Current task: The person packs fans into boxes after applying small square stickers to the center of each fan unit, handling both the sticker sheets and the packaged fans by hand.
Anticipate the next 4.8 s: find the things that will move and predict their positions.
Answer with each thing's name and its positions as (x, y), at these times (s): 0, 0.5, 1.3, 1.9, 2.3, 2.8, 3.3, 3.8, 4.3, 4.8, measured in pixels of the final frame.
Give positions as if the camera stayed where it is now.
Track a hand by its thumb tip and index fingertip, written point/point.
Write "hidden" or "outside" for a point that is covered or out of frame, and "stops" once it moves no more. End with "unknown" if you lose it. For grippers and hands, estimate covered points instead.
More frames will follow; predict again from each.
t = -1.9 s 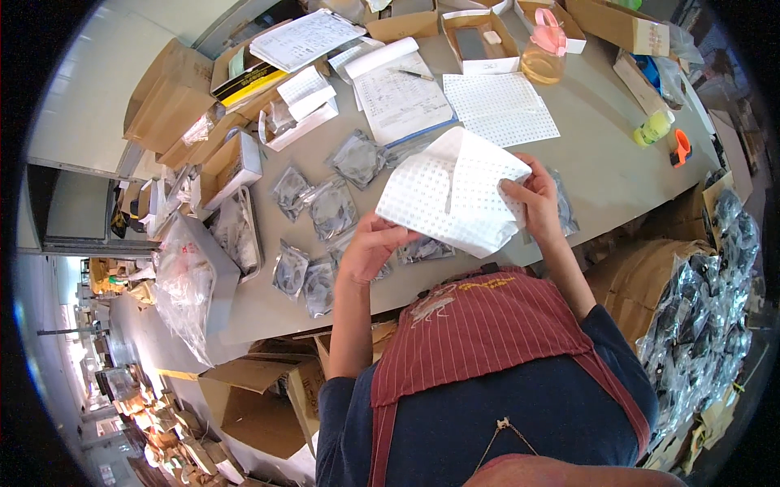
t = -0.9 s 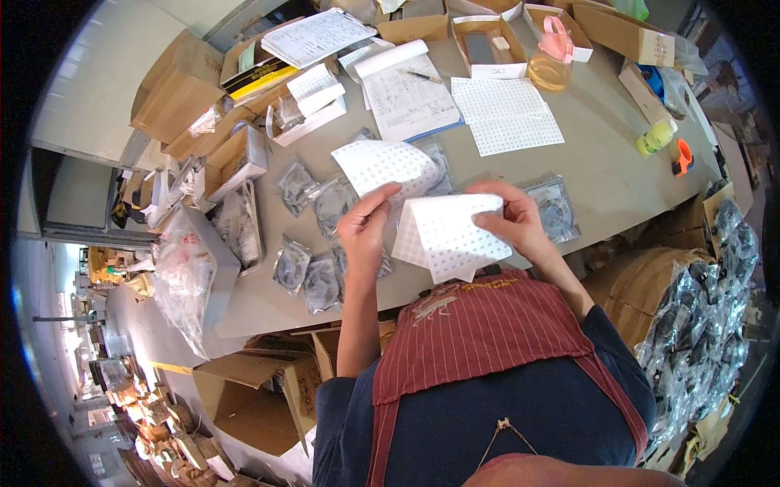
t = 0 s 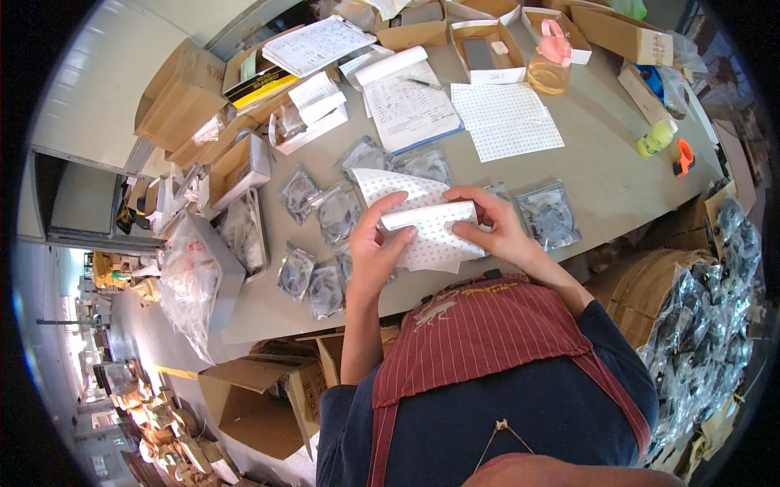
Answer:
folded white sticker sheets: (423, 219) (426, 220) (439, 238) (437, 234) (422, 228) (411, 224) (401, 235) (393, 232) (393, 228) (397, 237)
flat white sticker sheet: (517, 136) (517, 136) (517, 136) (517, 136) (517, 136) (517, 136) (517, 136) (520, 145) (535, 149) (535, 151)
left hand: (416, 232)/(406, 198) (411, 237)/(397, 197) (420, 237)/(398, 208) (418, 236)/(402, 213) (406, 232)/(389, 210) (398, 233)/(380, 216) (389, 245)/(372, 231) (385, 246)/(360, 232) (386, 242)/(359, 228) (388, 252)/(366, 239)
right hand: (456, 228)/(449, 200) (462, 225)/(454, 197) (469, 226)/(452, 200) (467, 221)/(456, 204) (468, 221)/(453, 198) (482, 201)/(473, 180) (493, 152)/(490, 129) (485, 161)/(497, 132) (514, 169)/(533, 143) (458, 95)/(456, 91)

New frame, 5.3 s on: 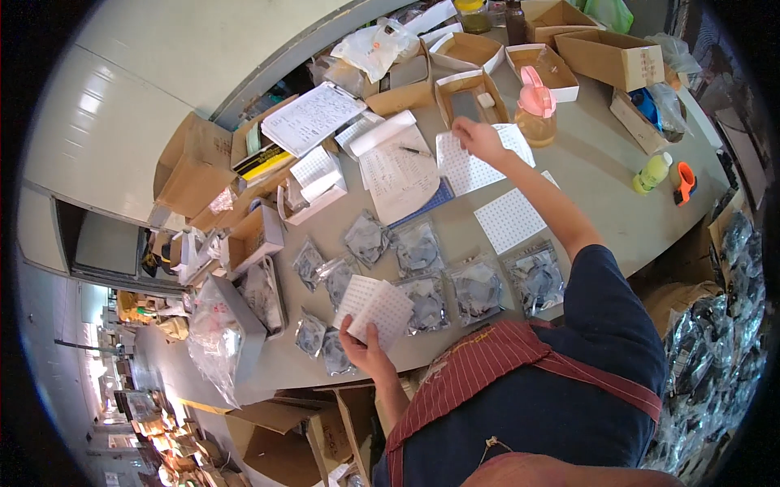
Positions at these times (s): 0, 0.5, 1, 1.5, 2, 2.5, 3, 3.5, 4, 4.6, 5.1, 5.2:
folded white sticker sheets: (373, 309) (362, 310) (350, 346) (355, 341) (357, 337) (358, 337) (378, 328) (414, 314) (397, 305) (391, 304) stops
flat white sticker sheet: (478, 158) (427, 224) (434, 217) (436, 213) (441, 213) (443, 213) (444, 214) (405, 270) (398, 271) (390, 268) stops
left hand: (371, 325)/(352, 317) (358, 328)/(340, 319) (344, 360)/(328, 357) (348, 355)/(331, 351) (352, 352)/(335, 348) (354, 351)/(331, 348) (376, 341)/(365, 327) (406, 305)/(408, 299) (409, 311)/(409, 303) stops
right hand: (459, 134)/(459, 131) (456, 246)/(449, 245) (463, 238)/(452, 235) (450, 247)/(444, 238) (447, 248)/(444, 239) (447, 248)/(442, 232) (450, 259)/(450, 248) (426, 305)/(423, 300) (424, 321)/(421, 316) (422, 308)/(420, 301) stops

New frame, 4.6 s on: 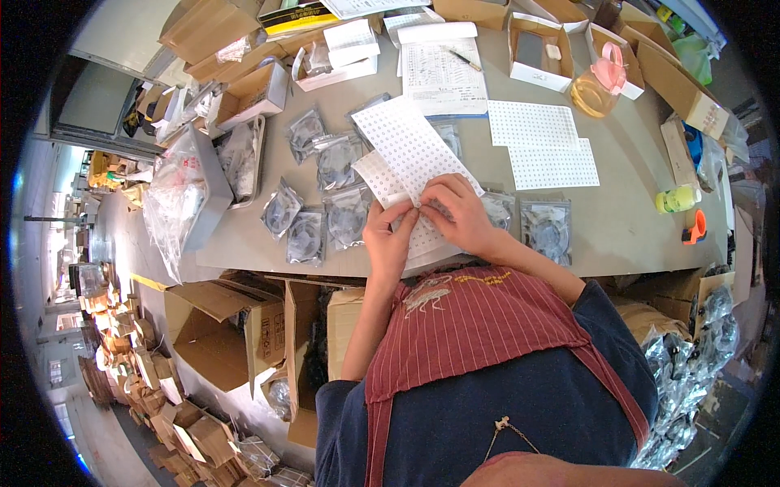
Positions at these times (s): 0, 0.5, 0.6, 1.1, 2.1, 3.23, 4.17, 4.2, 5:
folded white sticker sheets: (392, 195) (390, 194) (389, 194) (398, 192) (379, 225) (389, 214) (363, 225) stops
flat white sticker sheet: (414, 149) (411, 146) (410, 147) (418, 145) (377, 159) (416, 149) (378, 152) (378, 152) (373, 156)
left hand: (413, 213)/(410, 201) (414, 212)/(410, 203) (414, 212)/(410, 202) (418, 215)/(415, 207) (365, 207)/(362, 199) (390, 197)/(388, 189) (361, 202)/(358, 195) stops
right hand: (428, 210)/(430, 200) (429, 204)/(430, 195) (427, 203)/(429, 194) (434, 199)/(438, 188) (529, 229)/(534, 216) (451, 164)/(444, 166) (515, 182)/(506, 198) (517, 184)/(507, 200) (467, 218)/(467, 220)

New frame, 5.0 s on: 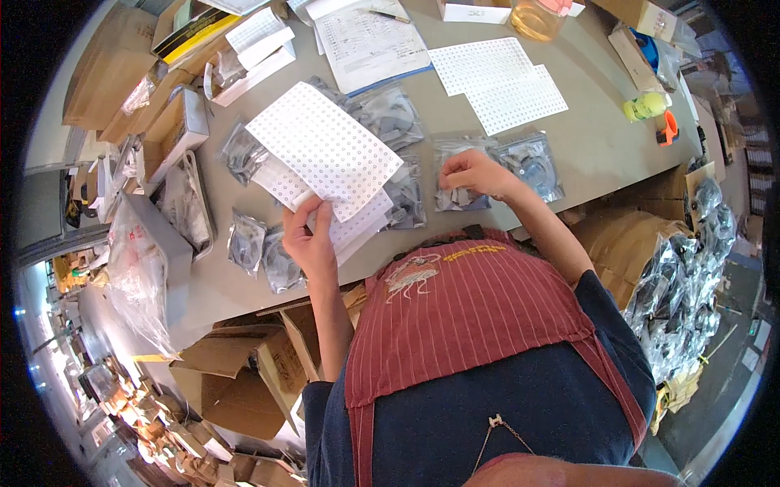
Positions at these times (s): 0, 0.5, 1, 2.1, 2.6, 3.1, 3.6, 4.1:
folded white sticker sheets: (341, 228) (367, 234) (386, 214) (375, 187) (349, 181) (323, 176) (309, 199) (308, 200)
flat white sticker sheet: (324, 150) (310, 230) (327, 209) (312, 212) (319, 151) (497, 68) (534, 115) (538, 114)
left hand: (327, 206)/(321, 198) (335, 203)/(344, 189) (366, 207)/(372, 198) (364, 205)/(356, 193) (363, 194)/(347, 178) (331, 199)/(330, 189) (314, 217)/(312, 205) (313, 222)/(310, 210)
right hand: (446, 182)/(447, 184) (417, 183)/(413, 183) (412, 184)/(409, 186) (461, 131)/(469, 125) (371, 197)/(372, 155) (504, 92)/(501, 99) (541, 132)/(531, 130) (552, 140)/(540, 139)

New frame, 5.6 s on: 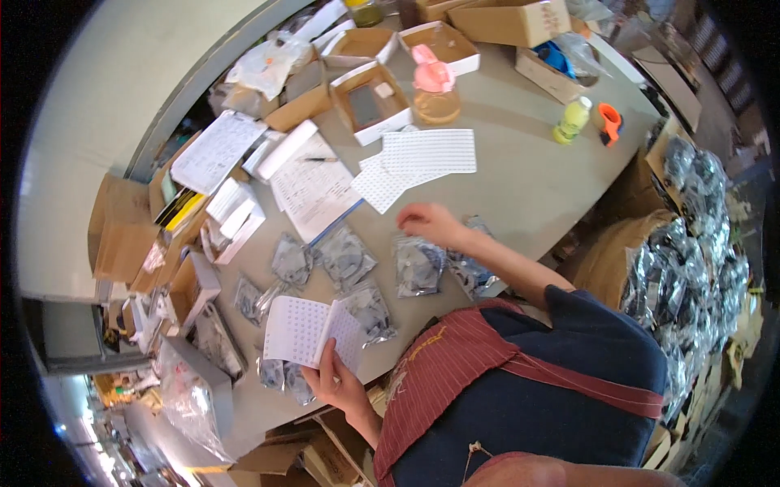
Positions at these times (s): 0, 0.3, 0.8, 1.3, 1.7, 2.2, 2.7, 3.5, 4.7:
folded white sticker sheets: (313, 332) (334, 312) (353, 301) (364, 303) (359, 314) (355, 309) (354, 322) (374, 330) (349, 330)
left hand: (332, 354)/(330, 343) (346, 341)/(347, 329) (354, 325)/(352, 327) (342, 329)/(322, 305) (367, 334)/(337, 293) (368, 336)/(349, 303) (360, 331)/(336, 303) (355, 326)/(349, 323) (328, 326)/(324, 321)
right hand: (406, 226)/(400, 221) (386, 277)/(367, 261) (392, 287)/(375, 263) (404, 295)/(380, 269) (400, 311)/(374, 278) (388, 286)/(370, 267) (382, 318)/(365, 311) (386, 311)/(382, 305) (481, 250)/(481, 247)

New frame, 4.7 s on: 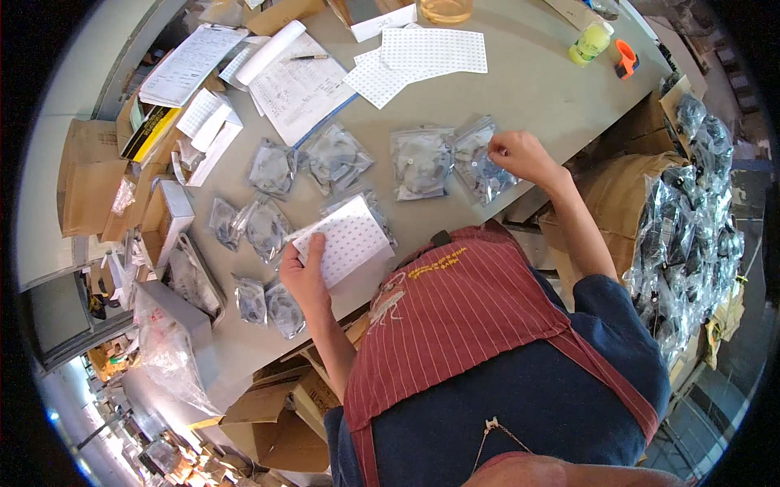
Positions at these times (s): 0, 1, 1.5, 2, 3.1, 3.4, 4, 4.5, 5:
folded white sticker sheets: (342, 240) (326, 244) (341, 256) (343, 262) (320, 288) (305, 313) (297, 298) (304, 301) (287, 328)
left hand: (318, 235)/(313, 231) (336, 270)/(325, 264) (344, 280)/(336, 275) (331, 271)/(320, 261) (306, 293)/(299, 287) (293, 319)/(287, 313) (290, 306)/(284, 302) (294, 302)/(292, 299) (269, 335)/(264, 330)
right hand: (494, 154)/(494, 152) (415, 155)/(415, 144) (342, 241)/(322, 224) (346, 236)/(334, 230) (326, 169)/(327, 163) (318, 144)/(316, 141) (279, 224)/(273, 216) (301, 271)/(295, 268) (364, 218)/(365, 214)

